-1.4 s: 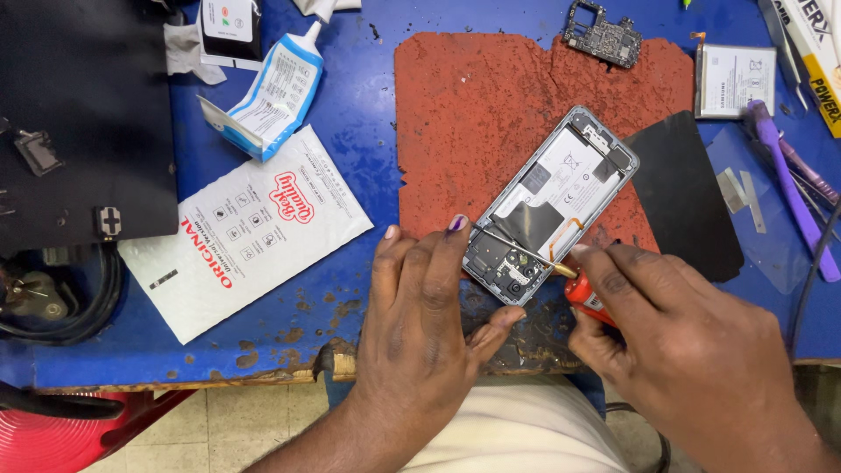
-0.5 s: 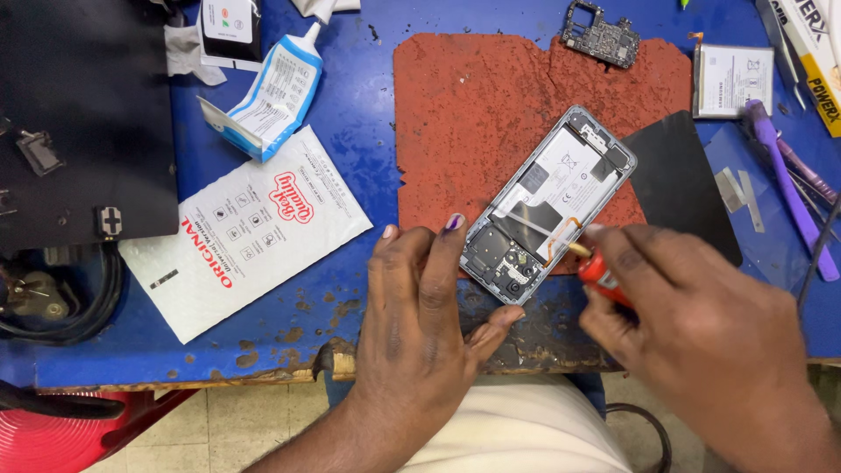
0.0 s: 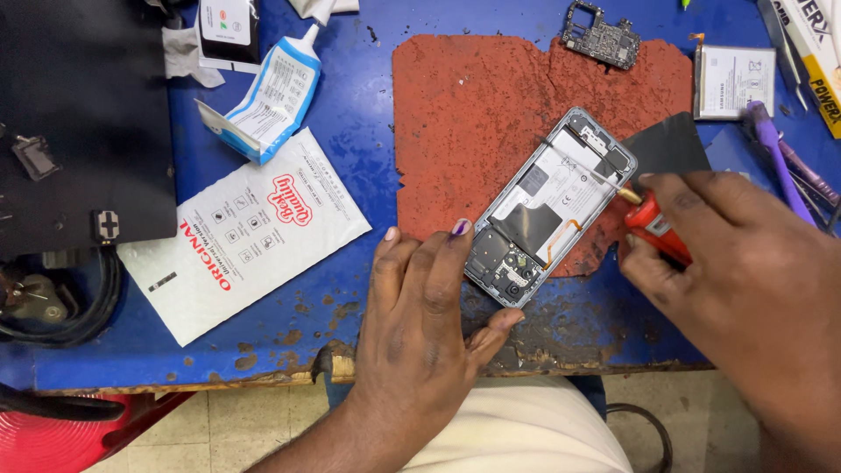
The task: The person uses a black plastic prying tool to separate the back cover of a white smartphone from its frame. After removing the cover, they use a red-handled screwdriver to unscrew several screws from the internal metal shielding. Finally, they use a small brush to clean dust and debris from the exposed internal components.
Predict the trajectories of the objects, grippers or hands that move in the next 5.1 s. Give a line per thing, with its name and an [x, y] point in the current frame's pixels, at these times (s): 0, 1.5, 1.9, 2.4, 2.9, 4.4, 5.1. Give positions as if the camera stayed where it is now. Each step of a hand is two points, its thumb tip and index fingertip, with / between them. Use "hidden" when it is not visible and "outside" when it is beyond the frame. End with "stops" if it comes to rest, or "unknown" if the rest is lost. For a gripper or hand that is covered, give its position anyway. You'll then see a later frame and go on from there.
opened smartphone: [549, 208] [552, 208] [545, 213] [505, 213] [505, 189] [499, 178] [499, 176]
red-handled tool with thin metal shaft: [649, 218] [713, 190] [708, 226] [709, 236] [705, 215] [674, 217] [714, 215]
left hand: [513, 318]/[459, 232] [518, 321]/[465, 233] [487, 299]/[461, 228] [448, 288]/[429, 189] [417, 117]/[518, 45] [390, 150]/[492, 41] [390, 147]/[490, 41]
right hand: [631, 237]/[660, 180] [692, 211]/[713, 164] [684, 239]/[716, 180] [688, 257]/[714, 202] [713, 232]/[692, 179] [686, 231]/[649, 189] [721, 222]/[688, 183]

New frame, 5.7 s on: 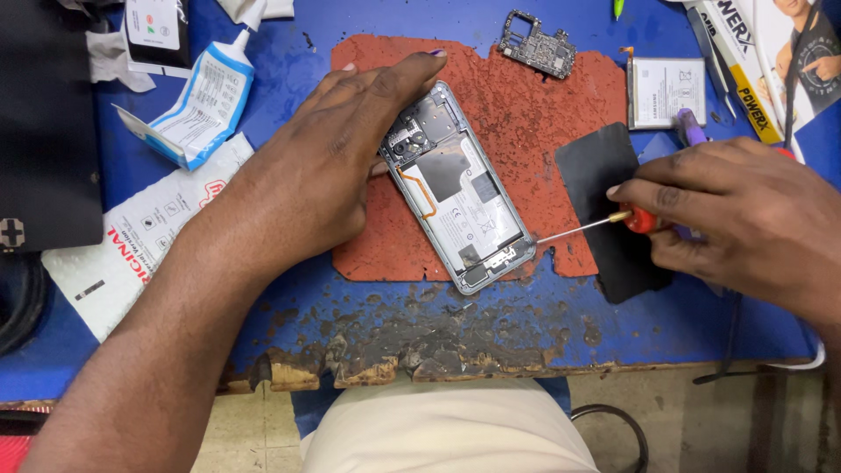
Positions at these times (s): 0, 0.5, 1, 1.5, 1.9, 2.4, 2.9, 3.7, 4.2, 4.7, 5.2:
opened smartphone: [455, 188] [460, 202] [466, 201] [466, 202] [468, 201] [469, 203] [452, 200] [453, 219] [451, 222] [447, 238] [442, 235]
red-handled tool with thin metal shaft: [641, 217] [647, 282] [635, 297] [629, 304] [616, 322] [625, 316] [652, 306] [573, 300] [507, 292] [568, 228] [530, 223]
left hand: [346, 161]/[431, 59] [395, 207]/[448, 89] [394, 211]/[442, 94] [394, 212]/[440, 93] [391, 212]/[436, 90] [414, 235]/[442, 110] [385, 245]/[394, 125] [339, 251]/[385, 138] [342, 258]/[381, 141] [385, 299]/[351, 179] [386, 296]/[350, 186]
right hand: [660, 237]/[623, 193] [629, 313]/[643, 247] [624, 325]/[636, 259] [616, 338]/[633, 271] [607, 350]/[618, 285] [614, 353]/[623, 282] [654, 333]/[646, 270] [578, 324]/[564, 261] [518, 325]/[510, 261] [571, 245]/[555, 184] [545, 243]/[515, 186]

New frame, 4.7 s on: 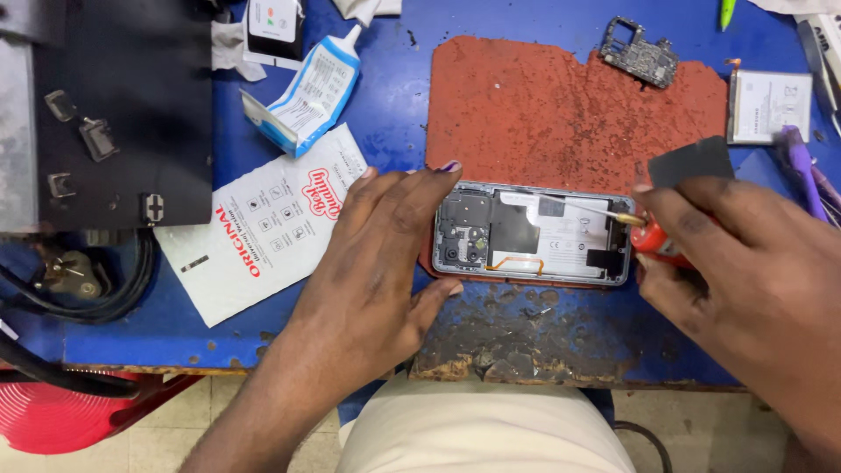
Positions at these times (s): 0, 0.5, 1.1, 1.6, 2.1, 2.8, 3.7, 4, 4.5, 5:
red-handled tool with thin metal shaft: [652, 235] [614, 230] [611, 215] [615, 222] [695, 234] [709, 239] [616, 226] [584, 221] [594, 246] [581, 249]
left hand: [457, 290]/[449, 170] [457, 287]/[444, 177] [459, 285]/[438, 177] [458, 287]/[440, 181] [462, 287]/[442, 175] [462, 283]/[442, 169] [461, 285]/[441, 173] [461, 286]/[433, 167] [452, 289]/[437, 171] [456, 292]/[424, 163]
right hand: [651, 252]/[644, 191] [621, 248]/[598, 189] [614, 232]/[582, 163] [625, 230]/[594, 172] [698, 251]/[675, 183] [704, 258]/[690, 190] [621, 250]/[589, 179] [593, 240]/[565, 174] [597, 268]/[574, 201] [590, 264]/[562, 206]

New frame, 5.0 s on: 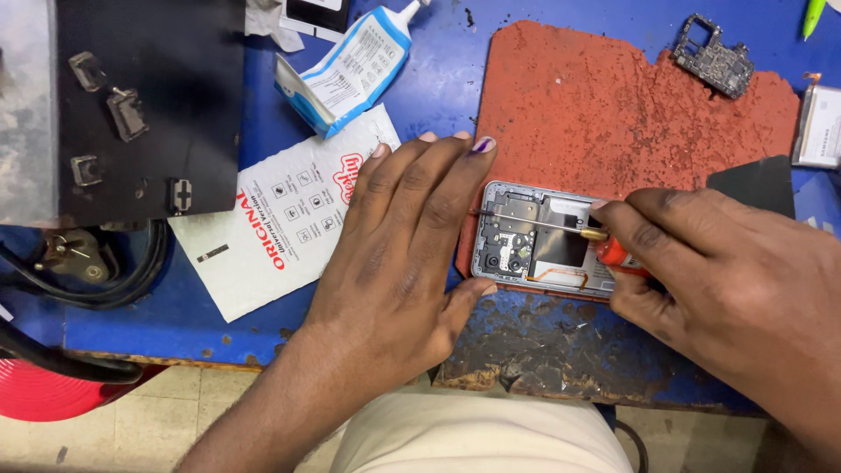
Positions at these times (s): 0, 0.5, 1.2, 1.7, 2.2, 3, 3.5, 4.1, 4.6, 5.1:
opened smartphone: [574, 242] [573, 240] [576, 239] [577, 243] [662, 280] [571, 199] [594, 192] [586, 188] [558, 147] [558, 143]
red-handled tool with thin metal shaft: [615, 252] [613, 258] [672, 208] [820, 236] outside outside outside stops
slim purple precision screwdriver: hidden hidden hidden hidden hidden outside [839, 188] outside [747, 164] [694, 189]
left hand: [488, 292]/[479, 151] [491, 291]/[482, 151] [492, 289]/[484, 150] [487, 299]/[499, 168] [570, 346]/[581, 190] [489, 248]/[505, 126] [495, 241]/[523, 98] [593, 237]/[707, 132] [565, 213]/[665, 92] [565, 218]/[666, 90]
right hand: [632, 272]/[612, 208] [631, 281]/[610, 215] [666, 241]/[665, 168] [773, 273]/[808, 247] unknown

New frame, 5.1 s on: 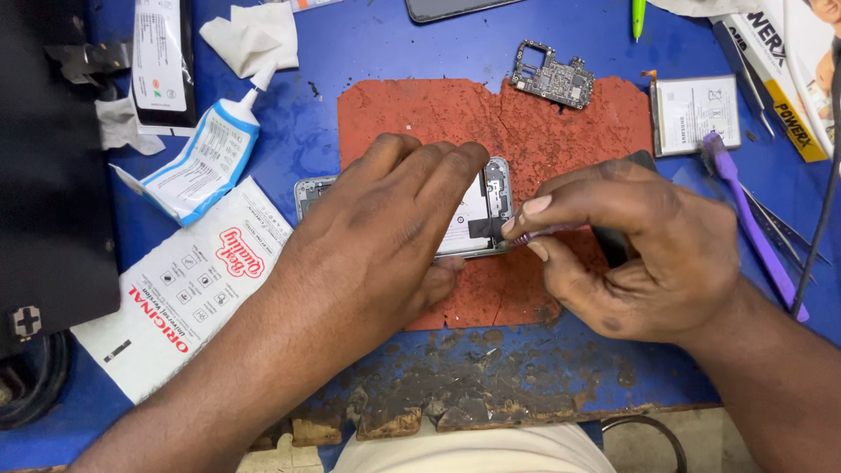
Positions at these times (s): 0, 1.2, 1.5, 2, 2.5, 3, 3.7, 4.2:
opened smartphone: [403, 214] [413, 220] stops
slim purple precision screwdriver: [541, 233] hidden hidden [506, 247] [522, 241] hidden hidden [525, 245]
left hand: [442, 277]/[479, 151] [449, 273]/[484, 157] [452, 269]/[481, 153] [450, 268]/[482, 151] [456, 267]/[490, 160] [465, 263]/[484, 199] [467, 259]/[486, 201] [468, 261]/[482, 209]
right hand: [536, 227]/[547, 196] [538, 238]/[507, 232] [523, 248]/[512, 242] [533, 234]/[512, 247] [554, 229]/[523, 228] [547, 234]/[521, 233] [551, 232]/[522, 231] [576, 232]/[530, 226]

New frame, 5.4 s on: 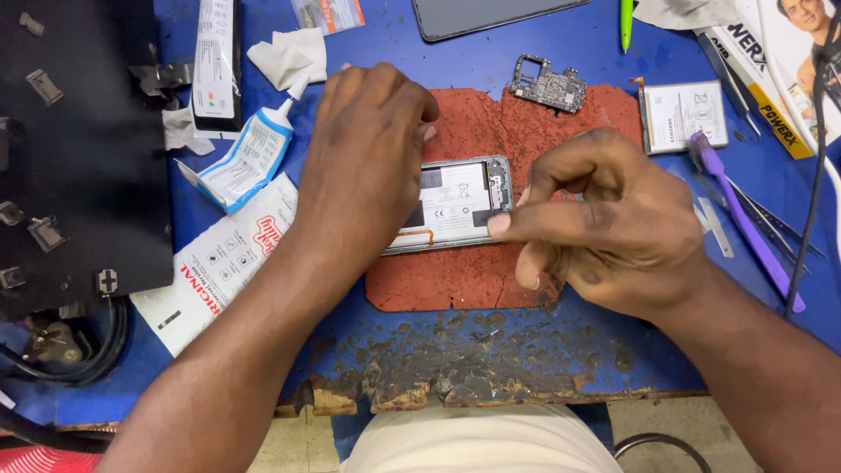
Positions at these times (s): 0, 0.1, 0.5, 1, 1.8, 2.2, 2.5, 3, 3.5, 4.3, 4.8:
slim purple precision screwdriver: hidden hidden hidden [513, 229] hidden hidden hidden hidden [513, 227] [624, 170] [624, 172]
left hand: [436, 138]/[433, 124] [448, 181]/[449, 143] [475, 250]/[483, 178] [475, 249]/[479, 166] [475, 250]/[480, 166] [473, 251]/[481, 167] [475, 253]/[480, 168] [473, 254]/[477, 170] [478, 249]/[482, 178] [511, 238]/[503, 223] [495, 198]/[486, 183]
right hand: [508, 247]/[505, 222] [518, 248]/[506, 231] [561, 245]/[517, 239] [541, 240]/[519, 236] [543, 220]/[509, 217] [551, 215]/[507, 213] [537, 238]/[507, 218] [557, 229]/[503, 221] [556, 215]/[502, 205] [625, 161]/[661, 125] [629, 165]/[657, 132]

